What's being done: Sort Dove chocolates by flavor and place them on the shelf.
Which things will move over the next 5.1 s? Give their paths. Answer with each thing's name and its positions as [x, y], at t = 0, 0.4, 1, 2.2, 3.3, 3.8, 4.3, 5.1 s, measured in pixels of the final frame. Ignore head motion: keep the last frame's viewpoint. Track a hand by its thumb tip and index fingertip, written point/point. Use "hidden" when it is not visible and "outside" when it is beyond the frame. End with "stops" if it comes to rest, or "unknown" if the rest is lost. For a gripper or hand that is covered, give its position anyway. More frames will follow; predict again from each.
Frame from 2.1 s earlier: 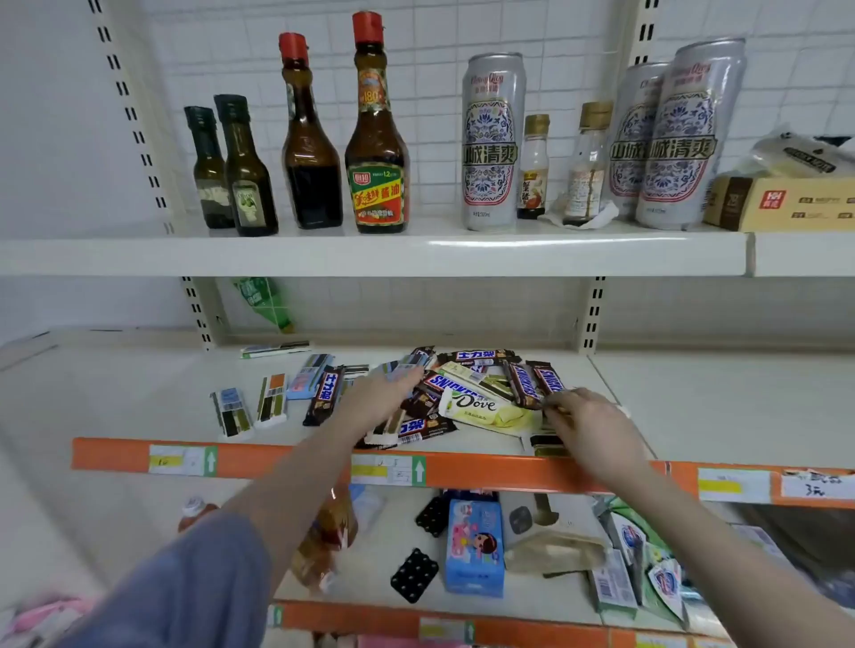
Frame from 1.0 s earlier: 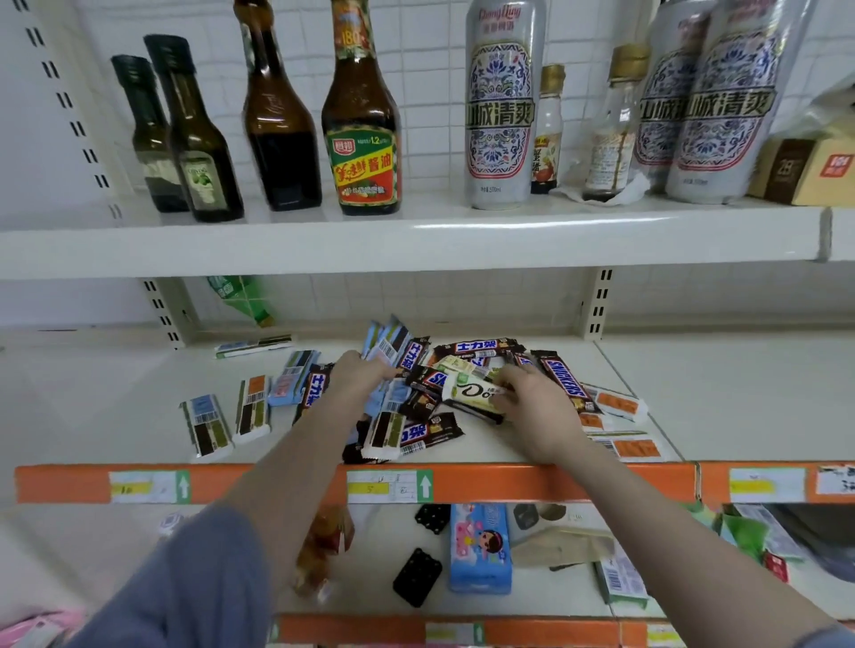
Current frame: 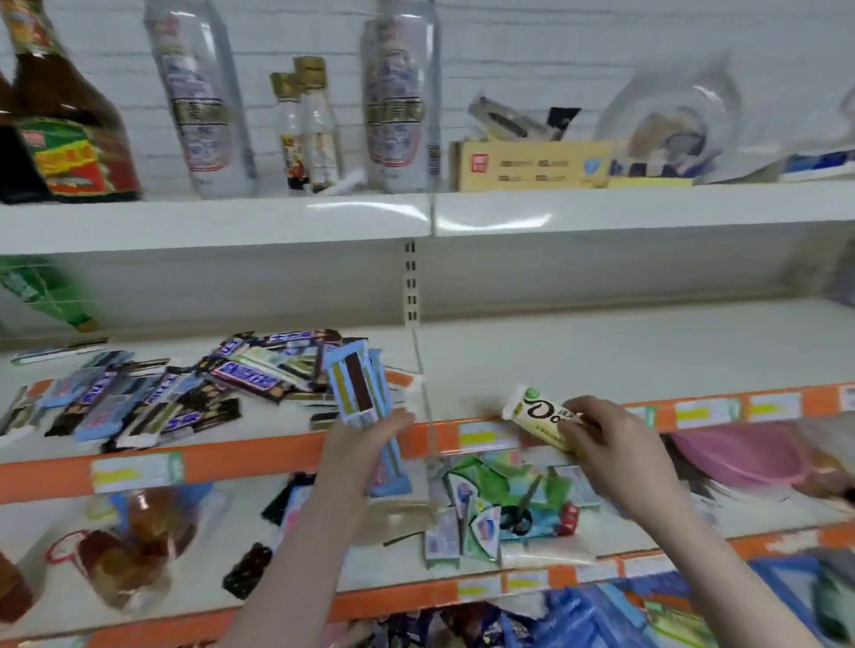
pale yellow Dove bar: [541, 417] [608, 374] [538, 351] [455, 323] [493, 312] stops
blue Dove bar: [375, 408] [502, 367] [481, 330] [461, 340] [596, 321] [630, 324] [622, 331] [625, 308]
blue Dove bar: [361, 405] [472, 373] [458, 338] [440, 359] [542, 356] [551, 363] [546, 350] [548, 356]
left hand: [409, 414]/[394, 415] [503, 392]/[495, 388] [490, 342]/[474, 338] [457, 340]/[452, 342] [530, 312]/[547, 331] [566, 350]/[565, 334] [572, 330]/[567, 329] [570, 340]/[567, 335]
right hand: [563, 422]/[562, 409] [621, 376]/[613, 361] [544, 366]/[531, 348] [469, 325]/[460, 316] [608, 350]/[600, 343] [619, 363]/[607, 334] [604, 345]/[592, 334] [614, 316]/[612, 313]

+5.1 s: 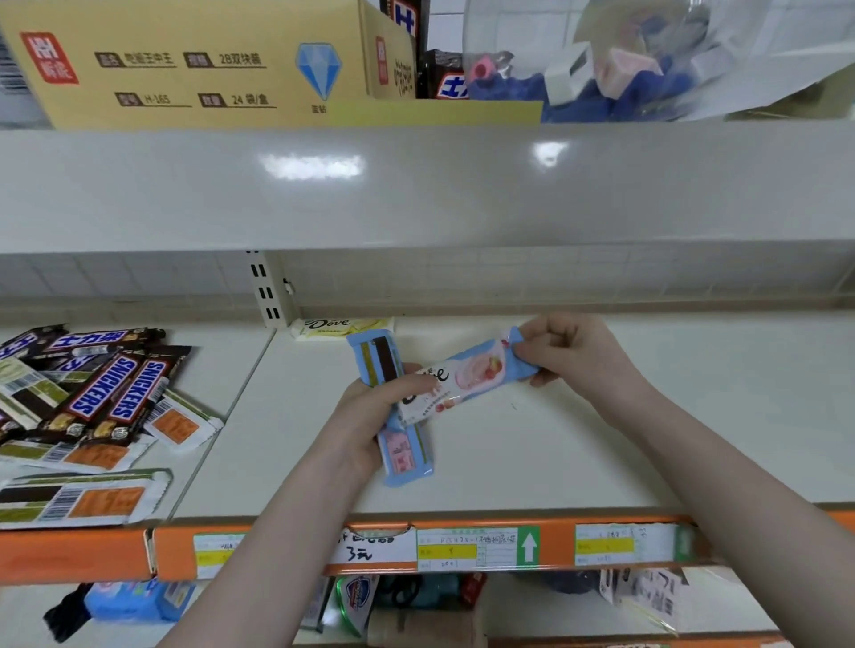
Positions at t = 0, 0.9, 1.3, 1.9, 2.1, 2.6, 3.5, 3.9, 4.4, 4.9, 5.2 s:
blue Dove bar: [464, 375] [451, 331] [444, 327] stops
blue Dove bar: [391, 412] [375, 412] [377, 412] [402, 376] [420, 383] [438, 405] [471, 380] [470, 324] [455, 334] stops
left hand: [435, 387]/[429, 379] [396, 374]/[395, 374] [375, 354]/[396, 370] [386, 349]/[398, 343] [408, 350]/[419, 347] [459, 378]/[458, 375] [449, 373]/[452, 362] [418, 377]/[409, 349] [414, 380]/[410, 358] [398, 383]/[389, 362] [313, 408]/[293, 384]
right hand: [517, 349]/[512, 346] [478, 338]/[495, 328] [470, 333]/[493, 324] [458, 390]/[446, 370] [458, 400]/[451, 387] [458, 336]/[449, 322] [505, 397]/[495, 362] [498, 331]/[502, 323] [481, 338]/[494, 338] [479, 338]/[471, 327] [408, 393]/[408, 375]

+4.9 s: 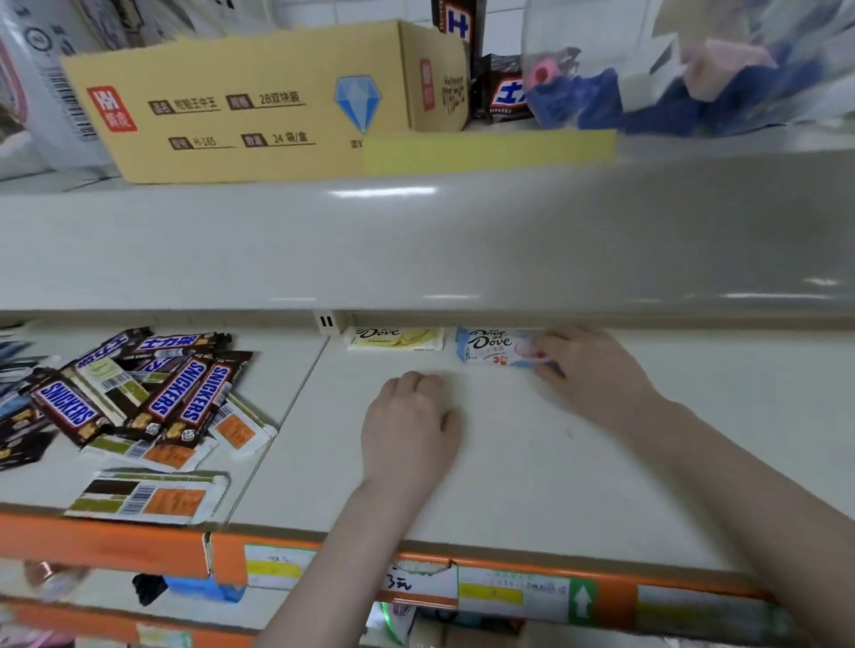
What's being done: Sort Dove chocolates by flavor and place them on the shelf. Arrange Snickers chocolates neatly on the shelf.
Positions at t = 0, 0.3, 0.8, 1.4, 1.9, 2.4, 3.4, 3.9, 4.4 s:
white and brown Dove bar: [238, 428] [238, 428] [238, 428] [237, 427] [258, 424] [237, 439] [427, 447] [755, 454] [701, 418]
Snickers bar: [207, 397] [207, 397] [207, 397] [207, 397] [224, 386] [207, 376] [275, 426] [593, 447] [569, 419]
Snickers bar: [172, 393] [172, 393] [172, 393] [181, 381] [202, 400] [190, 385] [257, 436] [567, 459] [548, 434]
left hand: [445, 403]/[436, 379] [359, 426]/[341, 399] [80, 511]/[89, 442] [199, 389]/[169, 384] [230, 400]/[203, 363] [204, 405]/[186, 387] [286, 429]/[273, 401] [611, 444]/[594, 420] [590, 414]/[573, 395]
right hand: [533, 357]/[524, 343] [455, 415]/[455, 395] [210, 468]/[231, 445] [216, 435]/[240, 406] [253, 447]/[268, 406] [224, 457]/[239, 437] [433, 503]/[444, 442] [817, 509]/[801, 458] [700, 435]/[720, 430]

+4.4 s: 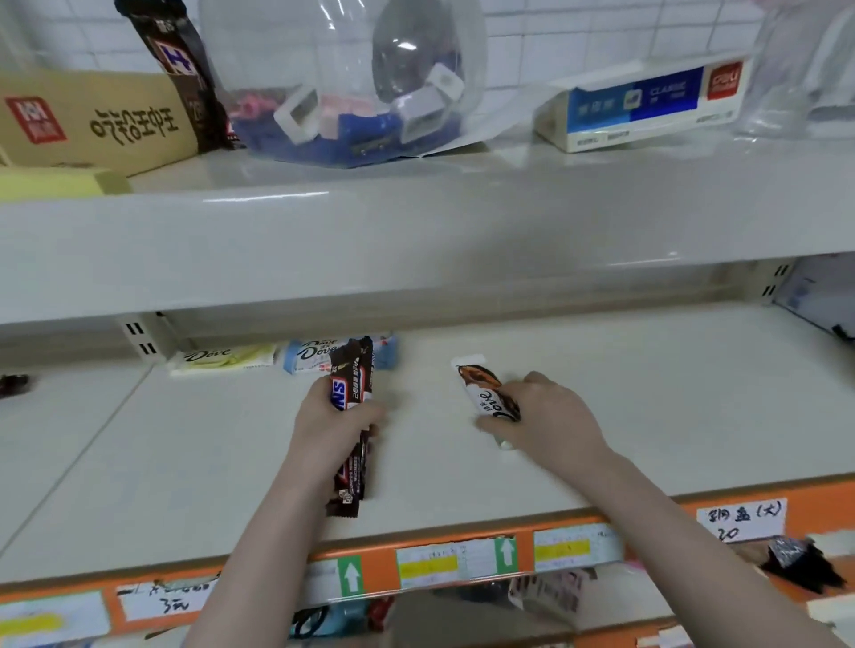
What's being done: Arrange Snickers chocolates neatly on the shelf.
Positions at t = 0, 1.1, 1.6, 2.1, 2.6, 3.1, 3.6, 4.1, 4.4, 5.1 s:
white and brown Dove bar: [488, 397] [469, 374] [450, 338] [450, 339] [461, 338] stops
Snickers bar: [362, 414] [349, 414] [361, 412] [387, 410] [458, 421] [527, 380] [547, 395] [557, 395] [562, 414] [576, 407]
Snickers bar: [346, 430] [331, 428] [334, 431] [351, 437] [421, 432] [457, 425] [480, 417] [479, 416] [473, 417] [471, 418]
left hand: [380, 406]/[367, 391] [358, 389]/[349, 387] [364, 397]/[354, 387] [387, 409]/[376, 395] [464, 415]/[448, 397] [497, 384]/[481, 388] [514, 397]/[494, 379] [513, 389]/[488, 376] [501, 385]/[482, 375] [498, 383]/[479, 376]
right hand: [477, 412]/[498, 405] [479, 379]/[482, 362] [459, 343]/[474, 341] [466, 329]/[468, 322] [487, 378]/[478, 371] [592, 361]/[591, 346] [599, 408]/[580, 372] [594, 424]/[590, 408] [607, 424]/[564, 383] [615, 416]/[586, 385]

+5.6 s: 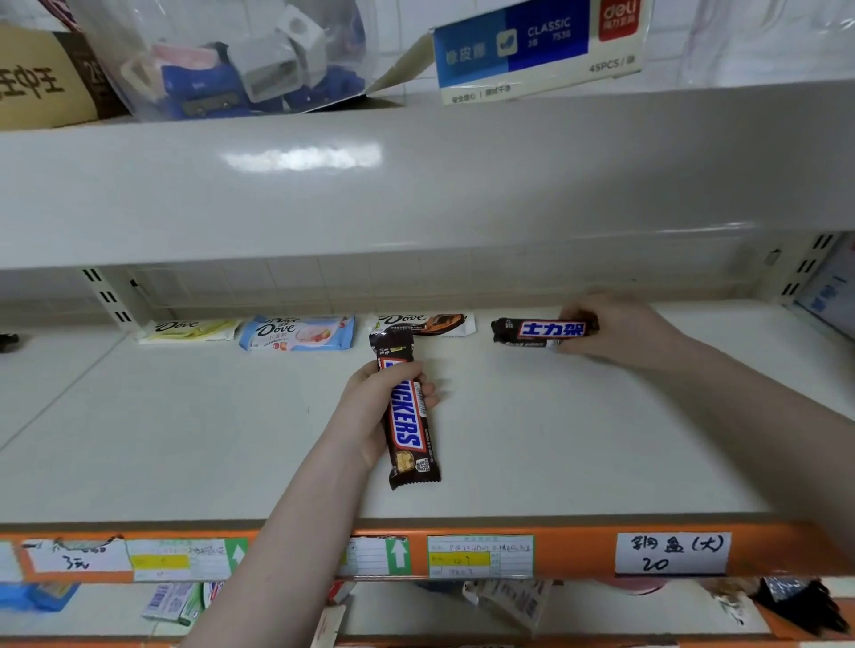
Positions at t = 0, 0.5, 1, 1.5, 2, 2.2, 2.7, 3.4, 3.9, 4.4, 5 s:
Snickers bar: [545, 329] [528, 321] [523, 320] [510, 322] [527, 320] stops
Snickers bar: [405, 409] [403, 411] [400, 409] [429, 421] [456, 424] [486, 399] [539, 375] [545, 398] [533, 373] [539, 335] [537, 335]
left hand: [425, 370]/[422, 368] [425, 370]/[420, 368] [413, 358]/[416, 362] [445, 400]/[446, 375] [492, 393]/[493, 411] [510, 371]/[528, 409] [541, 407]/[548, 367] [570, 400]/[570, 390] [554, 363]/[550, 361] [503, 335]/[503, 321] [514, 334]/[513, 316]
right hand: [554, 347]/[562, 331] [541, 331]/[539, 313] [539, 329]/[530, 311] [520, 337]/[509, 324] [508, 356]/[504, 354] [557, 339]/[557, 339] [633, 369]/[619, 352] [599, 334]/[598, 302] [584, 397]/[582, 370] [594, 321]/[592, 305] [585, 325]/[580, 310]

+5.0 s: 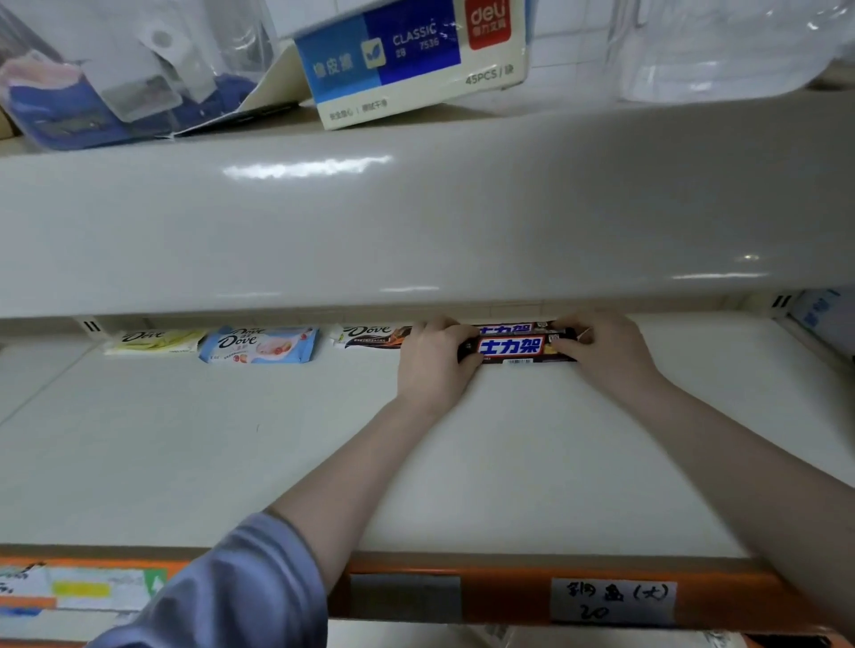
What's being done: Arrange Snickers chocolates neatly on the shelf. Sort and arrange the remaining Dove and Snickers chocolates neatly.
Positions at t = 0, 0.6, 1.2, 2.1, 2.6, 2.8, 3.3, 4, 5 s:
left hand: [477, 349]/[479, 329] [448, 385]/[431, 351] outside outside outside outside outside outside [5, 399]/outside
right hand: [555, 339]/[551, 323] [546, 376]/[542, 354] [91, 522]/[130, 471] outside outside outside outside outside [11, 478]/[18, 476]

